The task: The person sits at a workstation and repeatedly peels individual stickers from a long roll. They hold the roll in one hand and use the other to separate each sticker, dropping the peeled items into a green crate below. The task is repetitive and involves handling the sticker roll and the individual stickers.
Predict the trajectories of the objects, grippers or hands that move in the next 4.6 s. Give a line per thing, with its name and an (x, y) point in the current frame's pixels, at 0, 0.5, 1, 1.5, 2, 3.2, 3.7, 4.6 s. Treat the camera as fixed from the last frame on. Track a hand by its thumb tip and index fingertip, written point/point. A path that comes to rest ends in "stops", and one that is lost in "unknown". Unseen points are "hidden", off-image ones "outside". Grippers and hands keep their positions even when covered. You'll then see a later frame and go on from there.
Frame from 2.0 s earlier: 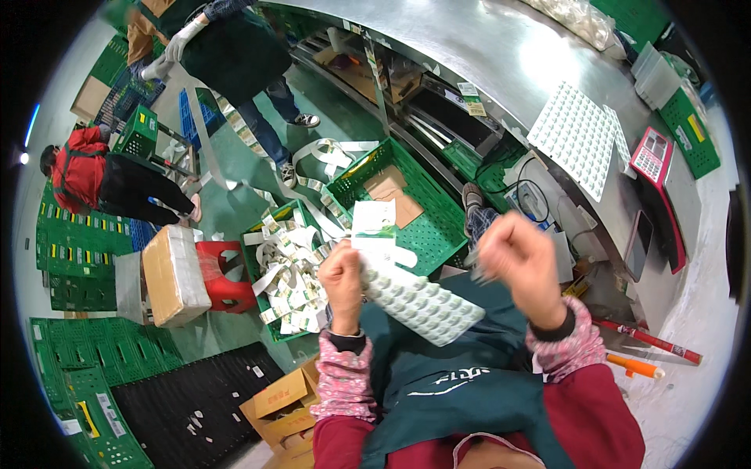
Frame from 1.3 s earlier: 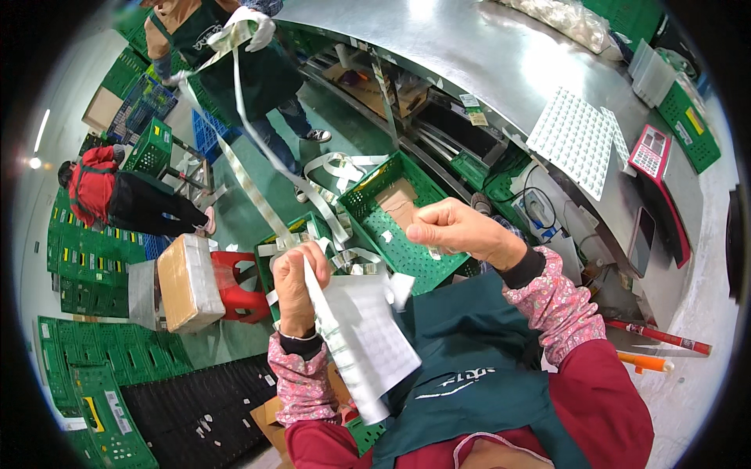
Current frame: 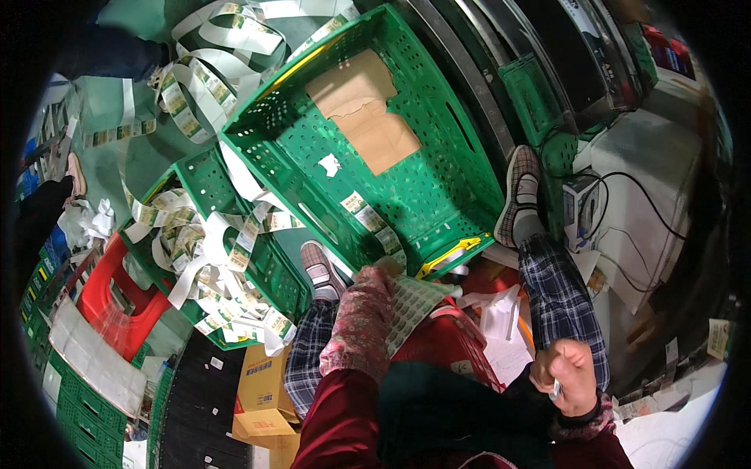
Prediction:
white sheet of small oval stickers: (411, 305) (366, 387) outside outside outside outside outside outside
long strip of green and white product labels: (375, 225) (437, 256) outside outside outside outside outside outside
left hand: (402, 270)/(393, 271) (411, 320)/(417, 278) outside outside outside outside outside outside
right hand: (553, 360)/(557, 377) (529, 358)/(533, 373) outside outside outside outside outside outside

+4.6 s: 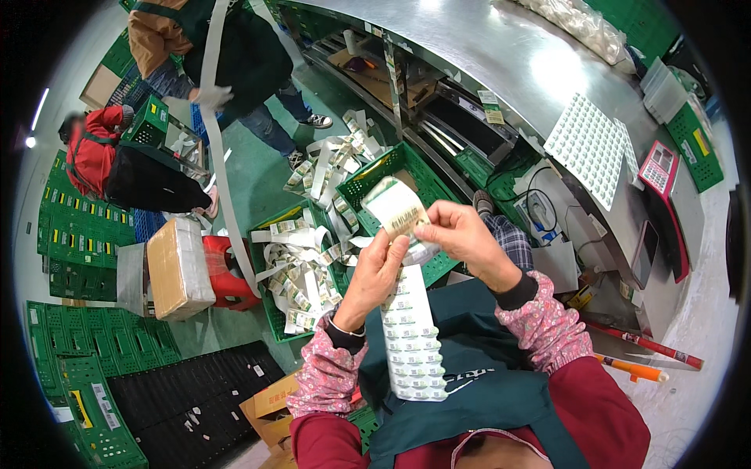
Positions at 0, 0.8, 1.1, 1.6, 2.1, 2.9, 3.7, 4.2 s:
white sheet of small oval stickers: (412, 335) (418, 335) (404, 339) (407, 335) (407, 338) (416, 285) (408, 263) (390, 328)
long strip of green and white product labels: (398, 213) (405, 220) (415, 214) (407, 222) (396, 221) (359, 193) (350, 194) (384, 220)
left hand: (405, 238)/(410, 240) (406, 240)/(404, 253) (418, 245)/(416, 252) (397, 226)/(414, 233) (410, 244)/(411, 223) (360, 207)/(359, 215) (360, 202)/(353, 212) (375, 229)/(379, 219)
right hand: (419, 227)/(422, 225) (421, 241)/(423, 225) (427, 214)/(425, 207) (443, 233)/(431, 201) (428, 242)/(423, 215) (438, 258)/(437, 254) (431, 257)/(434, 255) (437, 235)/(443, 244)

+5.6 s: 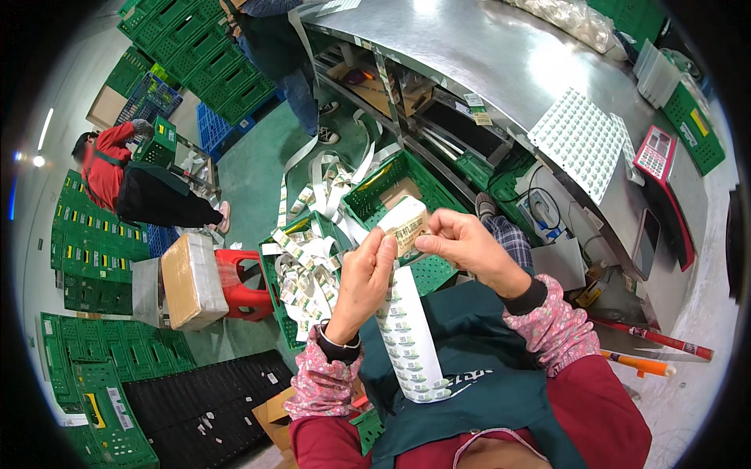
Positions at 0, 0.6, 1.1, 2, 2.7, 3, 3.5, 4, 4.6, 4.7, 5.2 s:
white sheet of small oval stickers: (410, 335) (410, 340) (408, 346) (395, 345) (403, 344) (395, 347) (418, 325) (397, 266) (382, 269) (377, 267) (391, 339)
long strip of green and white product labels: (402, 225) (407, 229) (418, 217) (411, 230) (413, 232) (409, 234) (408, 199) (334, 192) (316, 201) (316, 201) (397, 242)
left hand: (393, 238)/(394, 249) (394, 231)/(405, 251) (419, 249)/(413, 265) (403, 237)/(409, 249) (400, 231)/(417, 244) (414, 246)/(417, 238) (410, 218)/(412, 210) (327, 194)/(333, 207) (311, 204)/(317, 213) (314, 206)/(319, 221) (390, 247)/(395, 238)
right hand: (420, 235)/(431, 236) (436, 252)/(437, 239) (429, 222)/(433, 217) (434, 237)/(436, 200) (441, 228)/(434, 190) (435, 230)/(428, 196) (417, 190)/(419, 153) (448, 285)/(454, 271) (440, 293)/(444, 287) (441, 302)/(445, 295) (411, 213)/(413, 213)

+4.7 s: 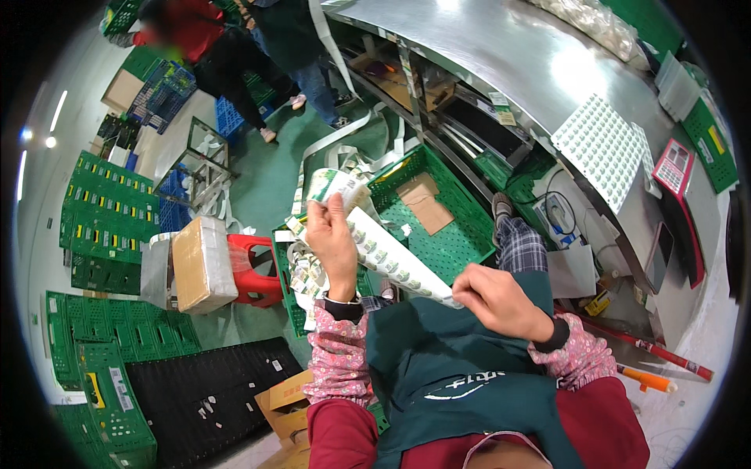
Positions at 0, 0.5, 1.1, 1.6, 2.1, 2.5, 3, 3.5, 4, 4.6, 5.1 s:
white sheet of small oval stickers: (397, 260) (404, 334) (428, 325) (421, 335) (426, 330) (432, 323) (432, 260) (459, 257) (455, 273) (455, 268) (457, 263)
long strip of green and white product labels: (337, 190) (418, 237) (417, 220) (432, 213) (423, 223) (432, 218) (368, 191) (352, 214) (391, 250) (390, 263) (400, 239)
left hand: (335, 195)/(339, 210) (410, 241)/(415, 233) (406, 226)/(420, 233) (429, 240)/(439, 238) (415, 224)/(430, 235) (434, 226)/(436, 217) (350, 194)/(366, 200) (357, 225)/(328, 209) (405, 279)/(402, 263) (404, 288)/(397, 283) (404, 261)/(404, 258)
right hand: (458, 300)/(462, 293) (436, 208)/(437, 208) (434, 230)/(436, 231) (439, 199)/(448, 203) (439, 242)/(445, 224) (443, 225)/(452, 225) (492, 288)/(498, 263) (516, 261)/(517, 239) (515, 249)/(513, 238) (499, 259)/(499, 246) (508, 250)/(510, 245)

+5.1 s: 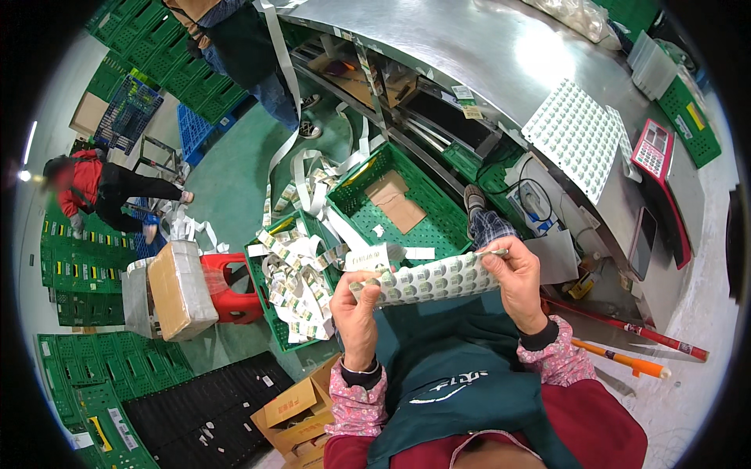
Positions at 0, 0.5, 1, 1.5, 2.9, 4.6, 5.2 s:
white sheet of small oval stickers: (429, 279) (438, 296) (435, 301) (438, 309) (451, 315) (307, 377) (378, 378)
long strip of green and white product labels: (367, 259) (382, 274) (387, 283) (390, 287) (402, 265) (416, 238) (379, 267)
left hand: (373, 283)/(374, 277) (394, 297)/(390, 294) (403, 310)/(398, 302) (402, 311)/(395, 307) (418, 278)/(410, 285) (261, 288)/(278, 293) (357, 266)/(373, 283)
right hand: (483, 259)/(485, 253) (483, 286)/(486, 282) (476, 301)/(478, 286) (475, 303)/(481, 289) (427, 276)/(430, 265) (437, 237)/(441, 259) (405, 262)/(415, 272)

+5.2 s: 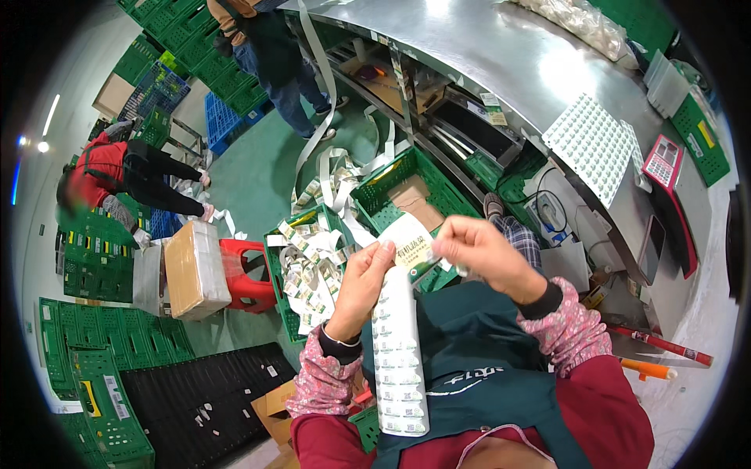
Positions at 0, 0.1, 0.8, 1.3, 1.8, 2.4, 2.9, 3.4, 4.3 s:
white sheet of small oval stickers: (398, 354) (399, 352) (400, 350) (401, 354) (414, 344) (416, 337) (401, 341) (393, 354) (416, 343)
long strip of green and white product labels: (408, 245) (406, 240) (458, 168) (452, 216) (422, 229) (428, 208) (417, 231) (429, 214) (421, 220)
left hand: (388, 241)/(401, 261) (386, 239)/(398, 260) (443, 241)/(445, 225) (445, 246)/(452, 250) (409, 228)/(425, 240) (430, 247)/(431, 252) (403, 234)/(416, 239) (431, 252)/(436, 249) (429, 245)/(430, 236)
right hand: (435, 236)/(442, 249) (429, 256)/(440, 264) (497, 157)/(485, 154) (451, 161)/(458, 176) (438, 241)/(442, 224) (436, 197)/(446, 198) (440, 246)/(436, 225) (437, 201)/(453, 204) (445, 246)/(444, 214)

